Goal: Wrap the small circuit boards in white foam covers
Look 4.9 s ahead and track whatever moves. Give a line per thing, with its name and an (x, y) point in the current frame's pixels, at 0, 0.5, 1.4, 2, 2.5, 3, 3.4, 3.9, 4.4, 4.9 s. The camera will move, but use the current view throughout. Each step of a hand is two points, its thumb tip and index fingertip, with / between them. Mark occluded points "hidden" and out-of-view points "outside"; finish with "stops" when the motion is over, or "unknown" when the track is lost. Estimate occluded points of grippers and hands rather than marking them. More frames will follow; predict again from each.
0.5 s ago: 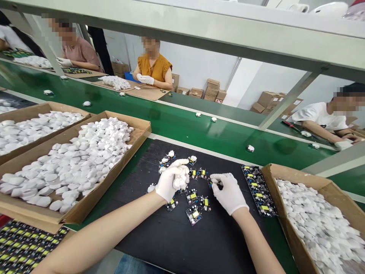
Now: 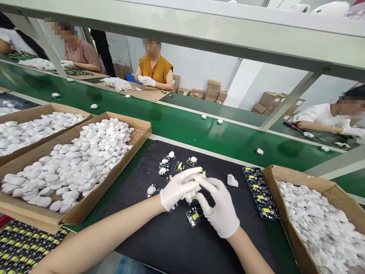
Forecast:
handful of white foam covers: (190, 192) (190, 196) (183, 178) (177, 173) (176, 174) (182, 182) (169, 166) (178, 170) (181, 176) (185, 180)
white foam cover: hidden hidden (192, 181) (205, 173) (202, 173) hidden hidden hidden hidden hidden
left hand: (202, 182)/(201, 168) (203, 190)/(206, 181) (190, 176)/(190, 168) (183, 165)/(185, 160) (181, 168)/(186, 160) (184, 179)/(193, 156) (170, 156)/(174, 147) (175, 164)/(182, 153) (184, 167)/(192, 161) (192, 171)/(199, 170)
right hand: (199, 192)/(196, 177) (201, 191)/(197, 187) (195, 180)/(194, 176) (204, 170)/(202, 169) (208, 171)/(203, 165) (189, 173)/(187, 167) (193, 173)/(188, 171) (200, 172)/(194, 163) (189, 177)/(187, 173) (192, 172)/(193, 165)

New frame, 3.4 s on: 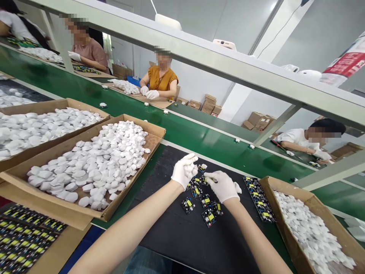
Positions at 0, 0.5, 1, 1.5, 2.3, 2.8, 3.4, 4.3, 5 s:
handful of white foam covers: (190, 170) (199, 174) (204, 179) (211, 182) (192, 163) (202, 170) (202, 174) (194, 163) (189, 162)
left hand: (193, 161)/(194, 154) (198, 168)/(201, 160) (209, 171)/(213, 167) (220, 175)/(220, 175) (200, 155)/(193, 155) (208, 172)/(205, 167) (211, 165)/(207, 162) (199, 154)/(200, 152) (195, 149)/(186, 151)
right hand: (207, 178)/(202, 176) (215, 178)/(209, 169) (209, 181)/(206, 177) (217, 176)/(215, 170) (198, 179)/(192, 176) (208, 170)/(202, 167) (209, 166)/(206, 169) (202, 162)/(199, 163) (194, 170)/(190, 168)

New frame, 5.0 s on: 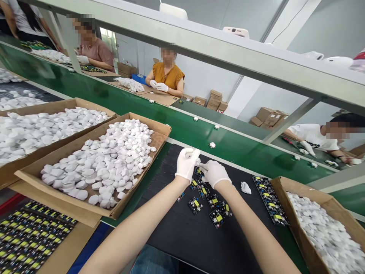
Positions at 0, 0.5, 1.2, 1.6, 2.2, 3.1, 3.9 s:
white foam cover: hidden hidden hidden hidden hidden (211, 165) (195, 179)
left hand: (203, 148)/(193, 149) (210, 164)/(210, 157) (207, 154)/(202, 150) (208, 159)/(204, 150) (219, 181)/(225, 167) (212, 162)/(209, 155) (200, 149)/(197, 143)
right hand: (200, 169)/(196, 167) (210, 163)/(205, 156) (215, 169)/(214, 166) (204, 187)/(199, 187) (220, 176)/(219, 171) (212, 163)/(212, 163) (194, 182)/(189, 180)

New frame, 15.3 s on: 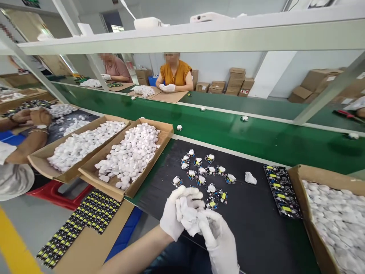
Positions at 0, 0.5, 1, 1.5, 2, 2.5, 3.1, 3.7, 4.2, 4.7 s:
handful of white foam covers: (190, 215) (193, 217) (194, 220) (188, 213) (191, 223) (190, 221) (191, 222) (191, 221) (193, 216) (192, 212)
white foam cover: hidden hidden (211, 211) (220, 207) (209, 206) (229, 198) (222, 194) stops
left hand: (185, 184)/(195, 190) (196, 227)/(199, 205) (196, 221)/(201, 210) (190, 213)/(197, 204) (197, 229)/(210, 213) (195, 226)/(205, 216) (195, 228)/(206, 215) (195, 227)/(207, 209) (194, 217)/(204, 203) (194, 223)/(201, 200)
right hand: (200, 217)/(199, 212) (208, 212)/(203, 206) (213, 211)/(209, 208) (226, 206)/(222, 201) (209, 212)/(208, 205) (225, 196)/(228, 189) (225, 198)/(233, 184) (215, 205)/(214, 197) (212, 204)/(209, 194) (201, 215)/(201, 207)

